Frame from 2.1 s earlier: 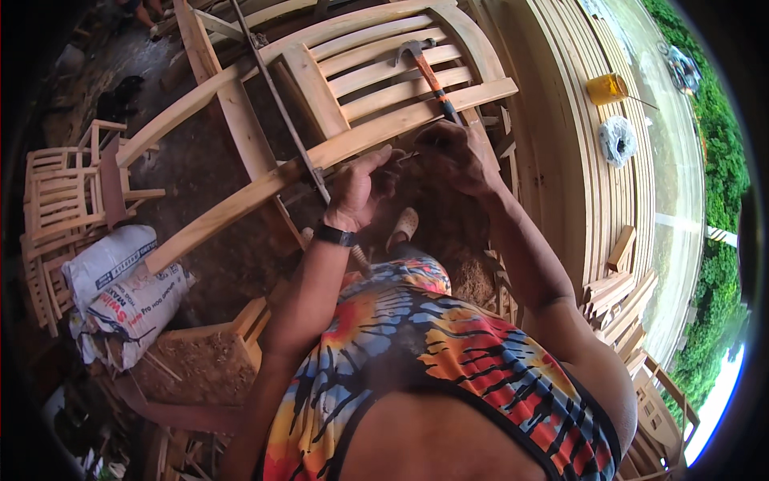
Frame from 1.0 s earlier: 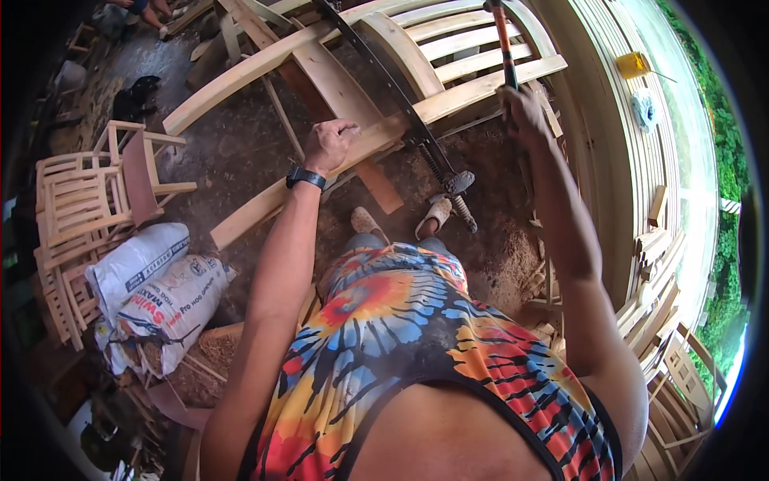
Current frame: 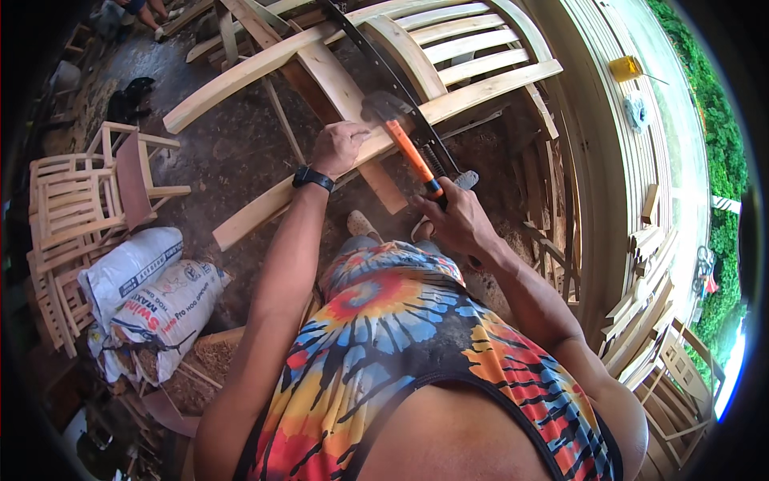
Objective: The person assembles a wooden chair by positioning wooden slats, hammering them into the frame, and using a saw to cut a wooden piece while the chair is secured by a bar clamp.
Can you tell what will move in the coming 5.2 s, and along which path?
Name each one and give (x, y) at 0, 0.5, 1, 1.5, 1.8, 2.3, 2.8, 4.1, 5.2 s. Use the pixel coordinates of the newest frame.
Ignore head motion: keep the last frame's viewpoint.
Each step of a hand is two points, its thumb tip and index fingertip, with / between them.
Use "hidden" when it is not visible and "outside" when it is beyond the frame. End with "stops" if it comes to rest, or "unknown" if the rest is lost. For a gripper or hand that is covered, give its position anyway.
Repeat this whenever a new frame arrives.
claw hammer with orange and black handle: (416, 160) (465, 147) (465, 172) (409, 160) (412, 162) (419, 149) (390, 56) (353, 27) (349, 42)
left hand: (366, 133)/(366, 131) (352, 129)/(356, 124) (331, 108)/(333, 104) (326, 107)/(327, 108) (322, 107)/(325, 109) (325, 104)/(325, 101) (313, 30)/(314, 34) (319, 35)/(320, 36) (284, 40)/(291, 39)
right hand: (420, 200)/(434, 201) (429, 195)/(440, 198) (428, 193)/(435, 203) (420, 193)/(431, 199) (421, 192)/(429, 193) (423, 198)/(431, 196) (383, 109)/(393, 112) (355, 59)/(370, 65) (352, 72)/(364, 81)

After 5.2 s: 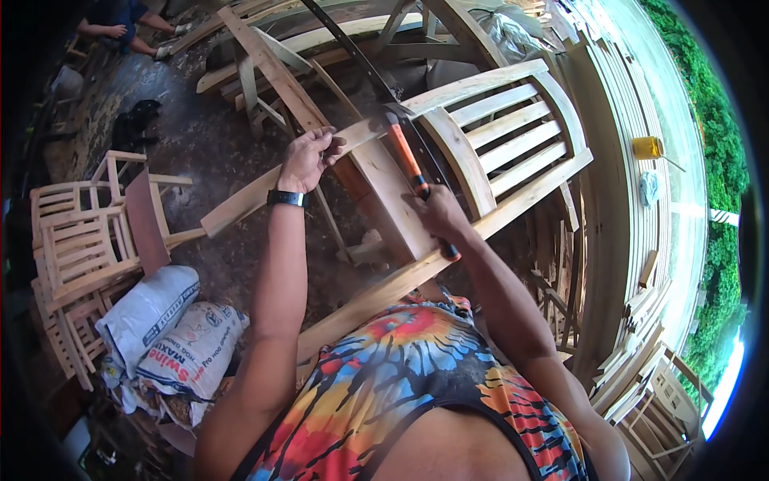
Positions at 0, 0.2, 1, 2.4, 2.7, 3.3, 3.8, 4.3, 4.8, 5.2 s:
claw hammer with orange and black handle: (410, 161) (457, 143) (429, 161) (396, 168) (393, 162) (426, 163) (391, 167) (396, 155) (391, 166) (437, 136)
left hand: (329, 135)/(336, 133) (326, 132)/(330, 131) (342, 128)/(339, 130) (353, 133)/(352, 131) (351, 135)/(351, 131) (345, 133)/(346, 123) (326, 121)/(328, 108) stops
right hand: (411, 197)/(421, 205) (419, 183)/(427, 195) (417, 200)/(429, 207) (396, 207)/(415, 208) (400, 205)/(416, 206) (399, 201)/(416, 207) (396, 200)/(415, 207) (390, 197)/(406, 209) (394, 198)/(407, 202) (410, 180)/(422, 195)

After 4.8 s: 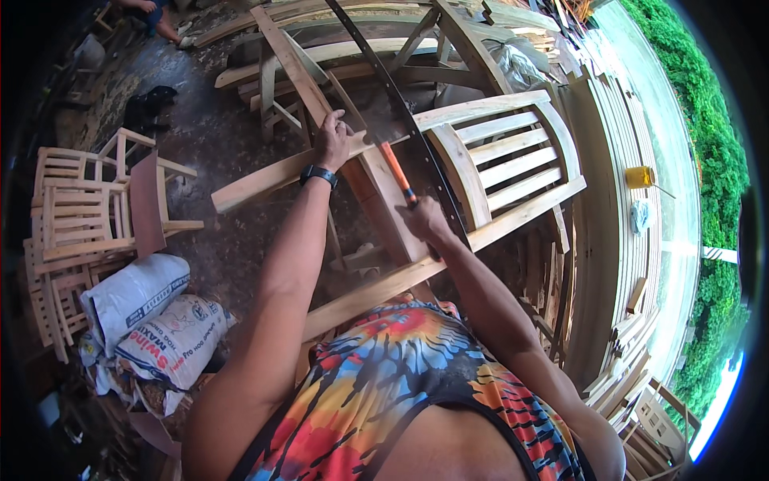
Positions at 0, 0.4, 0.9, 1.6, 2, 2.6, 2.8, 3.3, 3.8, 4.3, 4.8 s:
claw hammer with orange and black handle: (398, 172) (443, 147) (407, 155) (418, 181) (408, 178) (473, 287) (497, 301) (464, 289) (479, 291) (476, 326) (454, 301)
right hand: (398, 201)/(409, 208) (415, 183)/(425, 199) (403, 190)/(416, 204) (402, 201)/(415, 210) (397, 199)/(410, 205) (464, 307)/(470, 316) (468, 314)/(471, 327) (454, 315)/(459, 322) (458, 315)/(463, 328) (454, 327)/(458, 320) (447, 321)/(452, 324)

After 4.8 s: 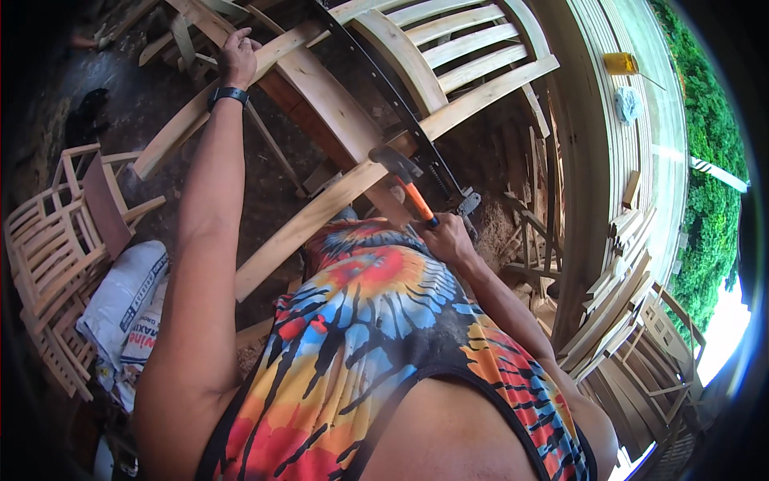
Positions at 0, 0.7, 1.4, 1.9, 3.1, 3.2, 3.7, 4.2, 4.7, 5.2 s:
claw hammer with orange and black handle: (418, 200) (594, 189) (613, 163) stops
slatted wooden chair back frame: (401, 63) (401, 63) (401, 63) (401, 63) (356, 22) (351, 14) outside outside outside (358, 22)
long metal bar clamp: (387, 91) (387, 91) (387, 91) (387, 91) (309, 57) (303, 49) outside outside hidden (434, 152)
left hand: (245, 37)/(248, 29) (246, 145)/(239, 130) (308, 189)/(301, 189) (314, 175)/(312, 169) outside outside unknown
right hand: (417, 225)/(425, 227) (562, 189)/(562, 199) (592, 172)/(602, 165) (471, 200)/(468, 177) (400, 199)/(402, 163) (401, 193)/(402, 158) (353, 99)/(351, 76) (392, 74)/(403, 41) unknown

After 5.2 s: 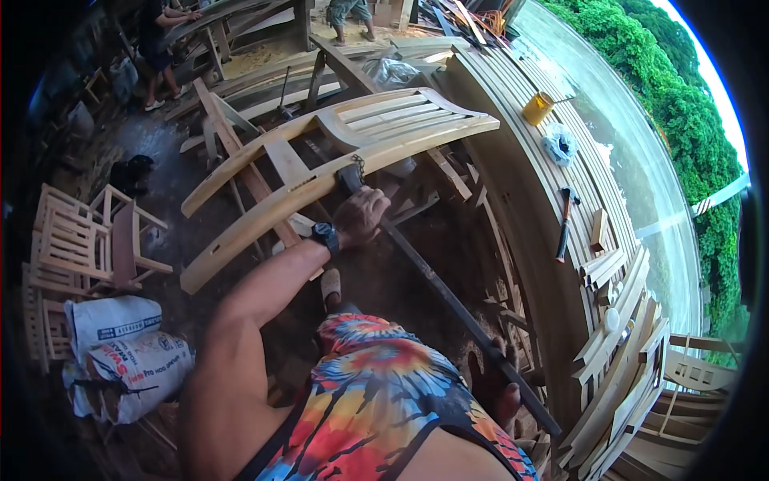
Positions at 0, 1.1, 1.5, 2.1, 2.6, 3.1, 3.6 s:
claw hammer with orange and black handle: (565, 222) (565, 222) (569, 225) (553, 187) (384, 141) (358, 109) (344, 106)
slatted wooden chair back frame: (339, 132) (346, 160) stops
long metal bar clamp: (402, 243) (359, 295) (328, 235) stops
left hand: (381, 217)/(387, 204) (390, 233)/(402, 228) (364, 161)/(368, 158) (319, 116)/(315, 117) (317, 110)/(319, 110) (324, 118)/(325, 116) (325, 119)/(326, 117)
right hand: (519, 391)/(513, 340) (457, 343)/(457, 350) (563, 254)/(581, 242) (544, 207)/(544, 209) (378, 177)/(382, 188) (356, 134)/(369, 139) (345, 125)/(358, 130)

